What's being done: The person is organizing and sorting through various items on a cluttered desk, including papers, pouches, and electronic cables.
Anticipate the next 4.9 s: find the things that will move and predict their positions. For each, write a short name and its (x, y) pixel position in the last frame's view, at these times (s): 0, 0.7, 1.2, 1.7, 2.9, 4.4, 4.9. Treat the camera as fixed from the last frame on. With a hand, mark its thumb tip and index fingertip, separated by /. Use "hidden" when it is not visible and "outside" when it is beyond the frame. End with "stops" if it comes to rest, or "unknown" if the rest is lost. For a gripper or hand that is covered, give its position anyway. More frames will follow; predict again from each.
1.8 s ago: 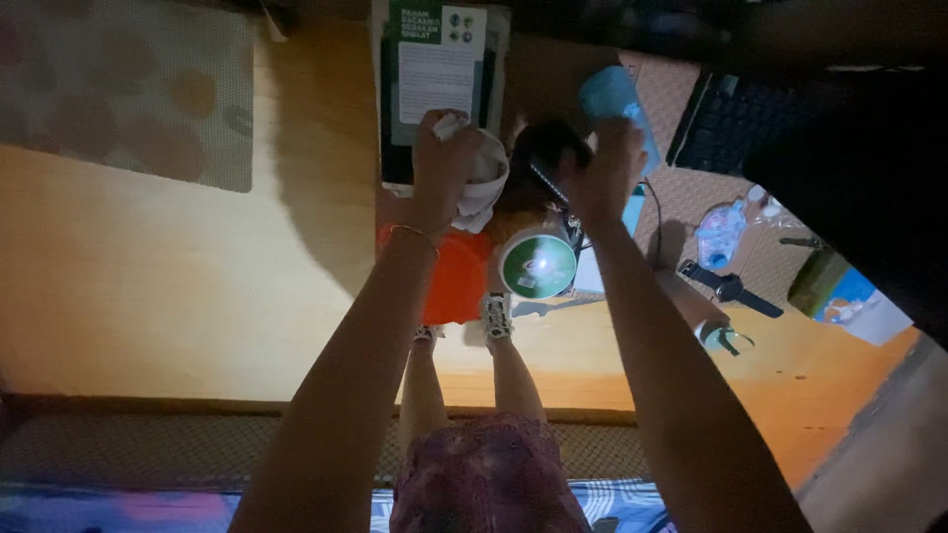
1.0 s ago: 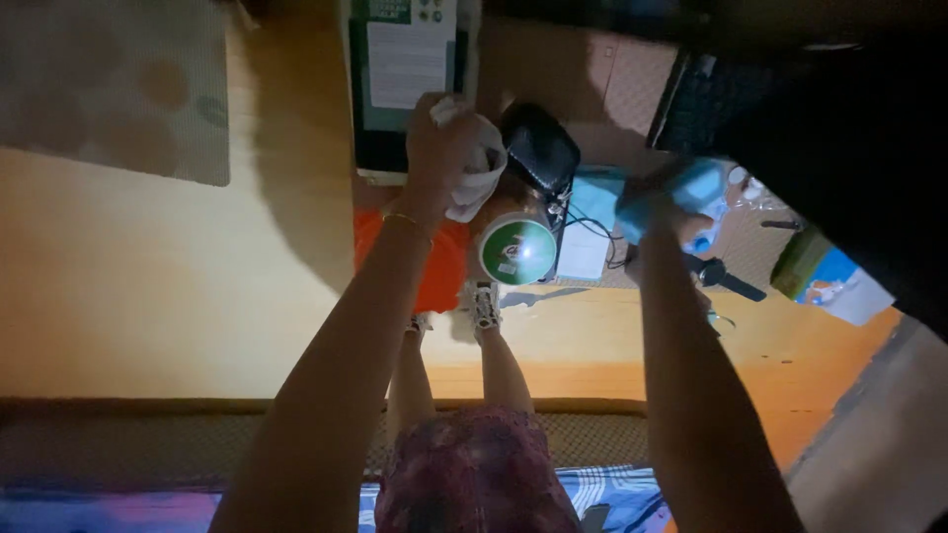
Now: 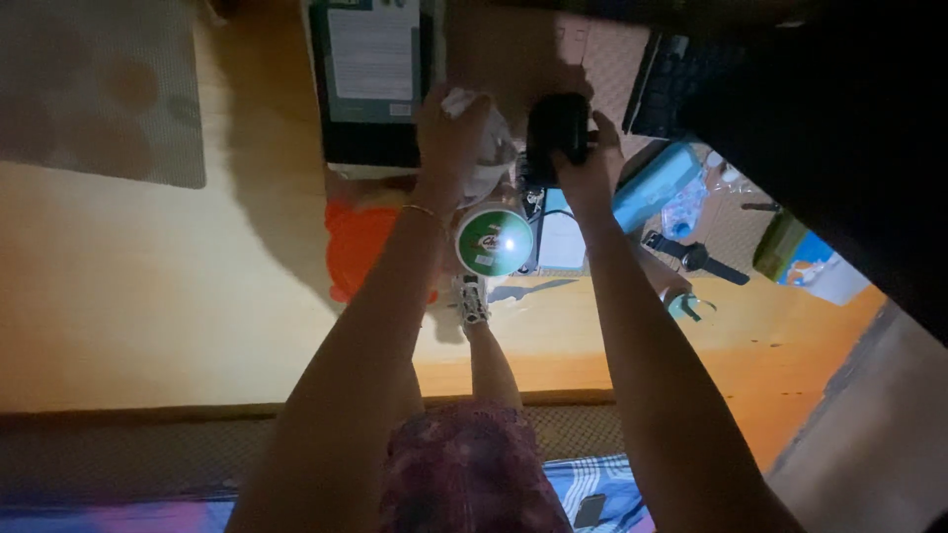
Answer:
white cloth: (487, 148) (456, 137) (334, 215) (334, 231) (468, 89) (454, 249) (368, 169)
black hard-shell pouch: (558, 133) (649, 143) (636, 157) stops
orange lidded container: (376, 252) (376, 252) (376, 252) (385, 238) (541, 76) (527, 59) (527, 59)
left hand: (486, 99)/(470, 88) (447, 93)/(443, 69) (331, 165)/(317, 156) (369, 230)/(343, 223) (477, 61)/(468, 36) (469, 208)/(452, 194) (351, 122)/(318, 100)
right hand: (559, 148)/(597, 111) (643, 165)/(684, 152) (450, 200)/(461, 167) (415, 226)/(441, 198) (594, 95)/(608, 71) (514, 225)/(523, 200) (457, 163)/(459, 148)

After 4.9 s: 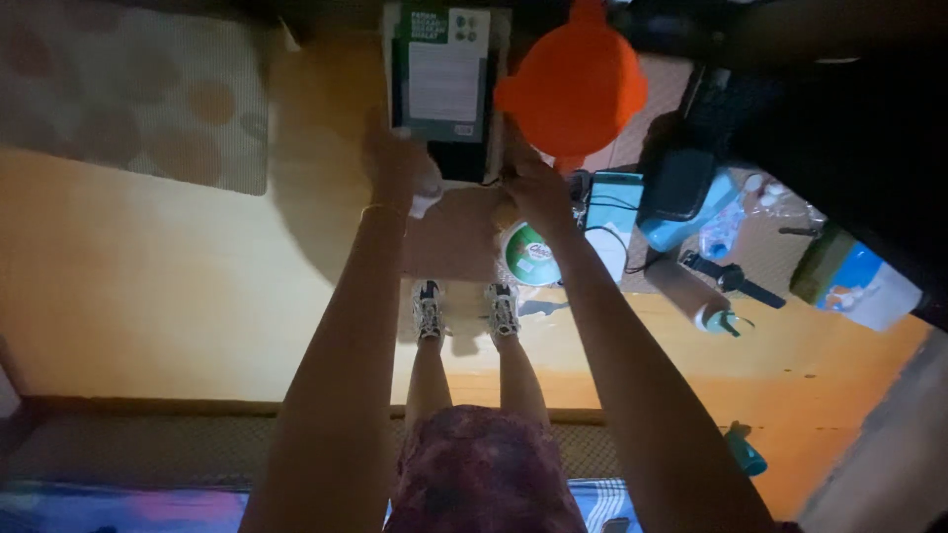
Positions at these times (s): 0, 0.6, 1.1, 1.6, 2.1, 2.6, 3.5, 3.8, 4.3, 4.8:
white cloth: (425, 190) (418, 198) (428, 202) (504, 211) (493, 253) (476, 269) (483, 313) (500, 312) (514, 313) (542, 324)
clear jar with green lid: (532, 253) (532, 253) (532, 253) (535, 256) (546, 195) stops
stack of books: (443, 92) (449, 109) (443, 117) stops
black comb: hidden hidden hidden hidden (569, 261) (569, 261) (575, 252) (575, 250) (600, 270) (584, 262)
left hand: (413, 147)/(385, 127) (416, 143)/(402, 121) (411, 143)/(371, 102) (526, 140)/(500, 111) (530, 197)/(501, 184) (488, 225)/(471, 217) (492, 260)/(484, 264) (501, 271)/(497, 271) (525, 276)/(529, 263) (575, 277)/(567, 258)
right hand: (506, 187)/(508, 173) (466, 200)/(479, 178) (478, 195)/(490, 143) (552, 258)/(563, 241) (577, 196)/(584, 179) (579, 251)/(586, 254) (563, 269)/(588, 275) (565, 297)/(567, 287) (620, 289)/(626, 302) (587, 263)/(593, 254)

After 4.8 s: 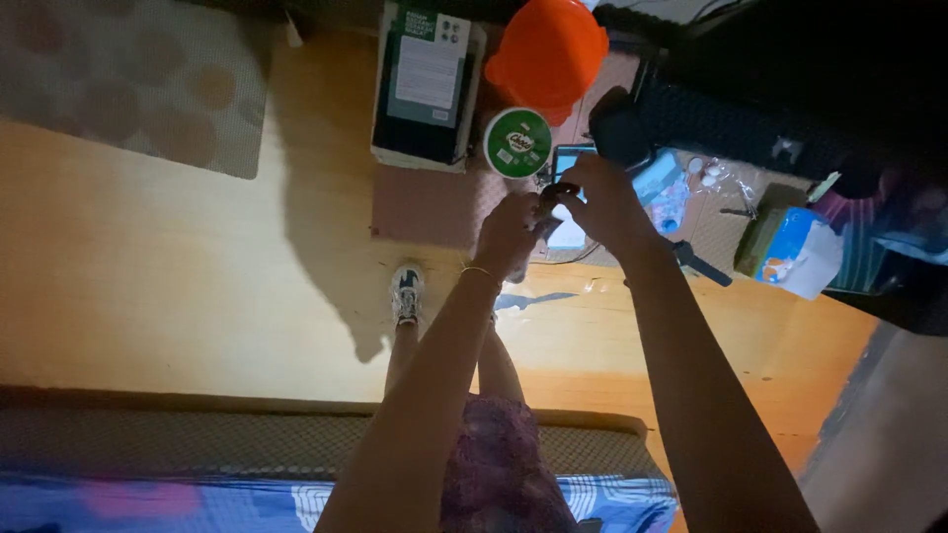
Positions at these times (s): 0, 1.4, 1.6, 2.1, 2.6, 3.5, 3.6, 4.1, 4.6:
white cloth: (517, 269) outside outside hidden hidden hidden hidden hidden outside
black comb: (554, 204) outside hidden hidden hidden hidden hidden hidden hidden
left hand: (547, 224)/(540, 208) outside unknown
right hand: (557, 200)/(561, 192) outside unknown

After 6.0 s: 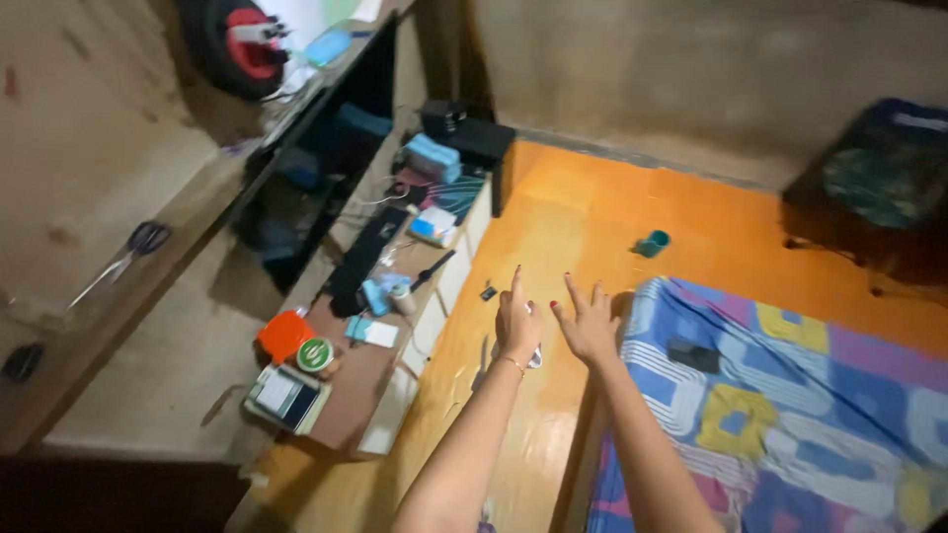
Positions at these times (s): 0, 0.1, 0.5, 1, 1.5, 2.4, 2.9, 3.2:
white cloth: (533, 352) (508, 343) (447, 294) (411, 246) (400, 263) (429, 365) (421, 382) (426, 388)
left hand: (532, 305)/(517, 265) (500, 300)/(482, 269) (429, 254)/(409, 241) (380, 226)/(370, 229) (371, 262)/(370, 267) (409, 396)/(416, 394) (404, 405)/(410, 400) (419, 419)/(426, 412)
right hand: (553, 307)/(571, 277) (517, 301)/(528, 269) (442, 266)/(446, 245) (400, 230)/(393, 224) (400, 263)/(383, 252) (434, 373)/(421, 363) (425, 386)/(414, 378) (430, 392)/(419, 383)

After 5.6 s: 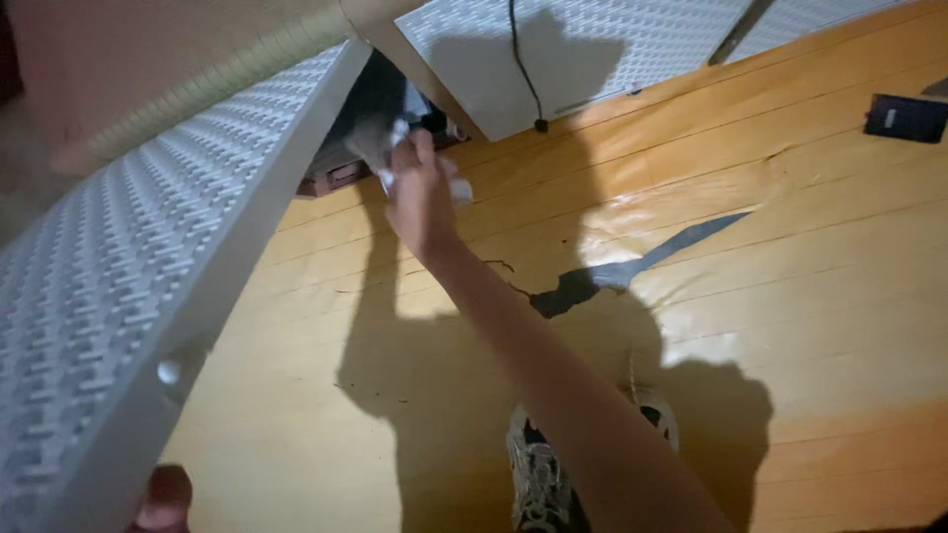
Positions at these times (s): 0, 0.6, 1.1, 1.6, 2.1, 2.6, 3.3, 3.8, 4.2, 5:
white woven-pattern cabinet door: hidden hidden (262, 305) (287, 149) (287, 149) (287, 149) (287, 149) hidden hidden hidden
right hand: (397, 190)/(399, 149) (379, 185)/(369, 147) (504, 196)/(477, 166) (502, 194)/(482, 107) (444, 27)/outside outside outside unknown

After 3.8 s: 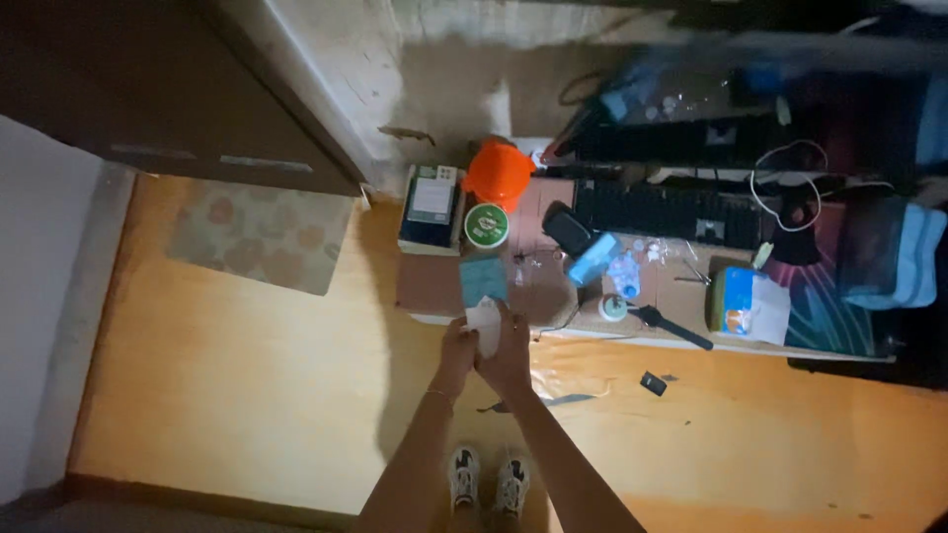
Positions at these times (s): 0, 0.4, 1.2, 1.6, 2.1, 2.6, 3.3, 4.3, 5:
teal and white flat box: (484, 301) (461, 290) (496, 193) (435, 210) (427, 196) stops
white water bottle with teal cap: (609, 308) (609, 308) (609, 308) (609, 308) (609, 308) (609, 308) (613, 305) (529, 289) (523, 290)
left hand: (475, 328)/(476, 315) (451, 320)/(448, 324) (445, 311)/(444, 312) (430, 307)/(428, 301) (432, 329)/(426, 321) (519, 302)/(512, 281) (545, 338)/(535, 316) (495, 356)/(485, 335) (486, 360)/(475, 336)
right hand: (475, 340)/(501, 299) (479, 320)/(481, 299) (513, 236)/(522, 223) (462, 258)/(465, 241) (486, 295)/(496, 286) (578, 285)/(590, 272) (603, 332)/(606, 302) (522, 311)/(529, 282) (517, 317)/(523, 286)

